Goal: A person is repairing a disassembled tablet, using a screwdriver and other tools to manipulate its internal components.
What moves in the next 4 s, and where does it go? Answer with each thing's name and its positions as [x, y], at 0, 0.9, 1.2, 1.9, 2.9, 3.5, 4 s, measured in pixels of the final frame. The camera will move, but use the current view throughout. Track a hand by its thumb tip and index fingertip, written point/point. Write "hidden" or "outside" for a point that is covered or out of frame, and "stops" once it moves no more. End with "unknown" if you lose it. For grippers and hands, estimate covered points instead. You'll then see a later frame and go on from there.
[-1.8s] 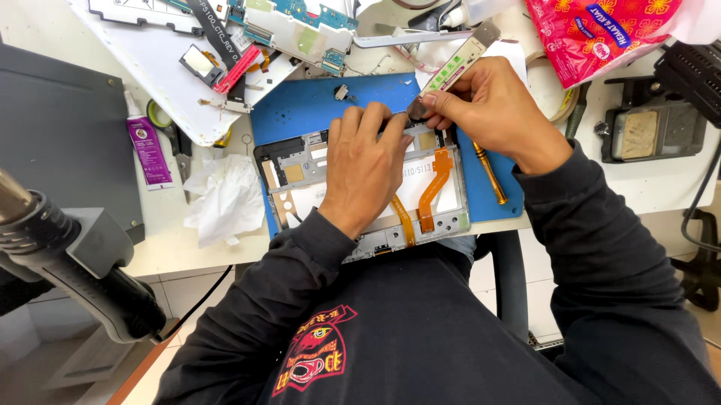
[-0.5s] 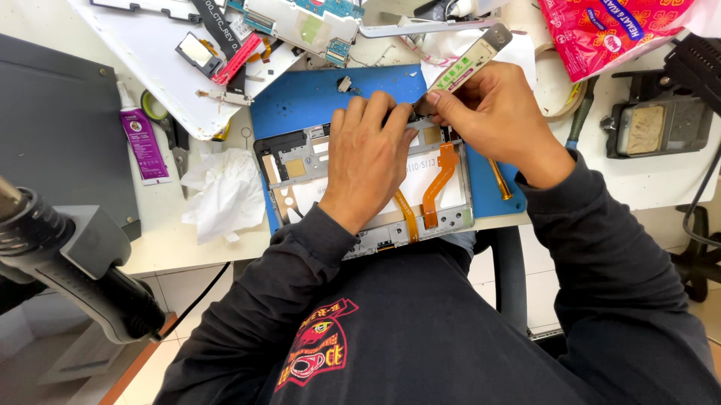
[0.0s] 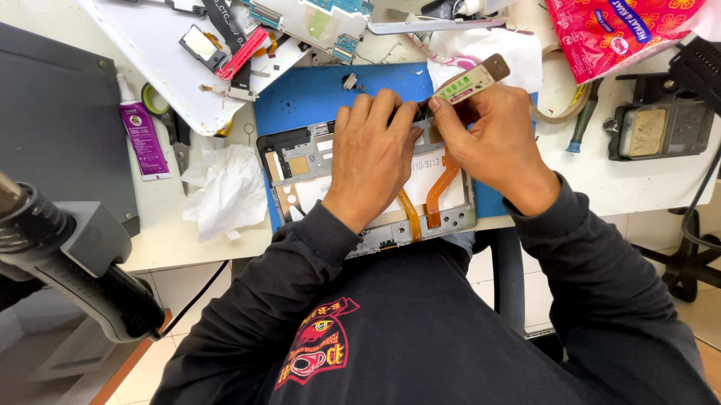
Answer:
flat metal pry tool with green label: [464, 85] [475, 84] [481, 77] [472, 62] [482, 72] [477, 73] [467, 92]
left hand: [415, 128]/[412, 113] [420, 126]/[404, 126] [418, 129]/[403, 122] [418, 130]/[402, 120] [416, 130]/[408, 110] stops
right hand: [446, 99]/[451, 123] [435, 99]/[434, 113] [439, 95]/[434, 109] [435, 86]/[434, 105] [443, 92]/[440, 104] [436, 94]/[432, 105] [434, 107]/[428, 105]

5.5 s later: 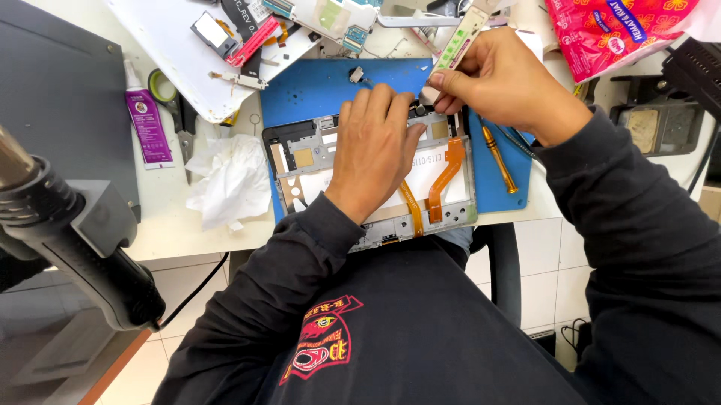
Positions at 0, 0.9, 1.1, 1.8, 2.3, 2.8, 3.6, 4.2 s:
flat metal pry tool with green label: [454, 53] [455, 53] [476, 75] [489, 128] [492, 127] [493, 124] [487, 131] [485, 130]
left hand: [422, 126]/[408, 105] [422, 126]/[410, 107] [419, 128]/[409, 102] [411, 118]/[421, 98] [414, 120]/[417, 117] [429, 122]/[412, 111] [408, 108]/[399, 119] [417, 99]/[398, 111]
right hand: [428, 78]/[430, 92] [431, 77]/[433, 88] [436, 95]/[433, 87] [456, 114]/[454, 109] [456, 108]/[455, 107] [460, 109]/[458, 106] [460, 111]/[456, 112] [460, 112]/[455, 111]

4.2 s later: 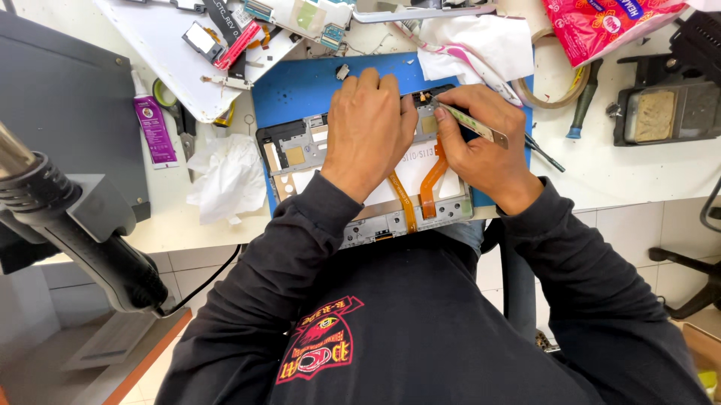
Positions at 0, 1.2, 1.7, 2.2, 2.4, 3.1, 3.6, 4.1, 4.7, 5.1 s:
flat metal pry tool with green label: [470, 123] [461, 132] [461, 130] [465, 127] [451, 130] [393, 160] [412, 151] [473, 105] [440, 98] [414, 106]
tiny component with orange flex cable: hidden hidden hidden [327, 98] [298, 90] hidden hidden hidden hidden hidden
left hand: [406, 96]/[388, 109] [384, 103]/[373, 118] [370, 96]/[365, 110] [323, 100]/[319, 91] [300, 99]/[295, 90] [268, 63]/[258, 60] [266, 65]/[245, 50] [354, 146]/[340, 131] [357, 126]/[349, 124] [355, 125]/[348, 126]
right hand: [443, 106]/[438, 105] [441, 113]/[436, 104] [439, 112]/[436, 106] [434, 106]/[433, 97] [423, 107]/[422, 100] [360, 149]/[355, 140] [382, 140]/[374, 132] [436, 103]/[434, 92] [402, 100]/[400, 88] [380, 106]/[377, 103]

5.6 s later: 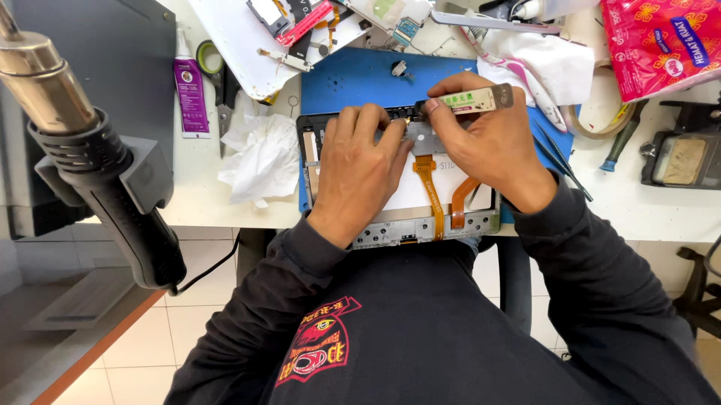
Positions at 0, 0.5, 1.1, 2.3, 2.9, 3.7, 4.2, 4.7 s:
flat metal pry tool with green label: [466, 101] [460, 102] [441, 105] [463, 88] [466, 86] [490, 78] [397, 98] [400, 98]
left hand: [408, 139]/[397, 129] [387, 135]/[395, 125] [395, 143]/[396, 127] [394, 145]/[393, 127] [392, 146]/[391, 128] [412, 141]/[403, 115] [387, 163]/[390, 145] [412, 206]/[437, 194]
right hand: [432, 98]/[427, 103] [432, 99]/[428, 109] [420, 103]/[424, 111] [428, 96]/[427, 95] [426, 95]/[427, 93] [469, 87]/[475, 58] [425, 87]/[430, 90] [430, 93]/[427, 88]

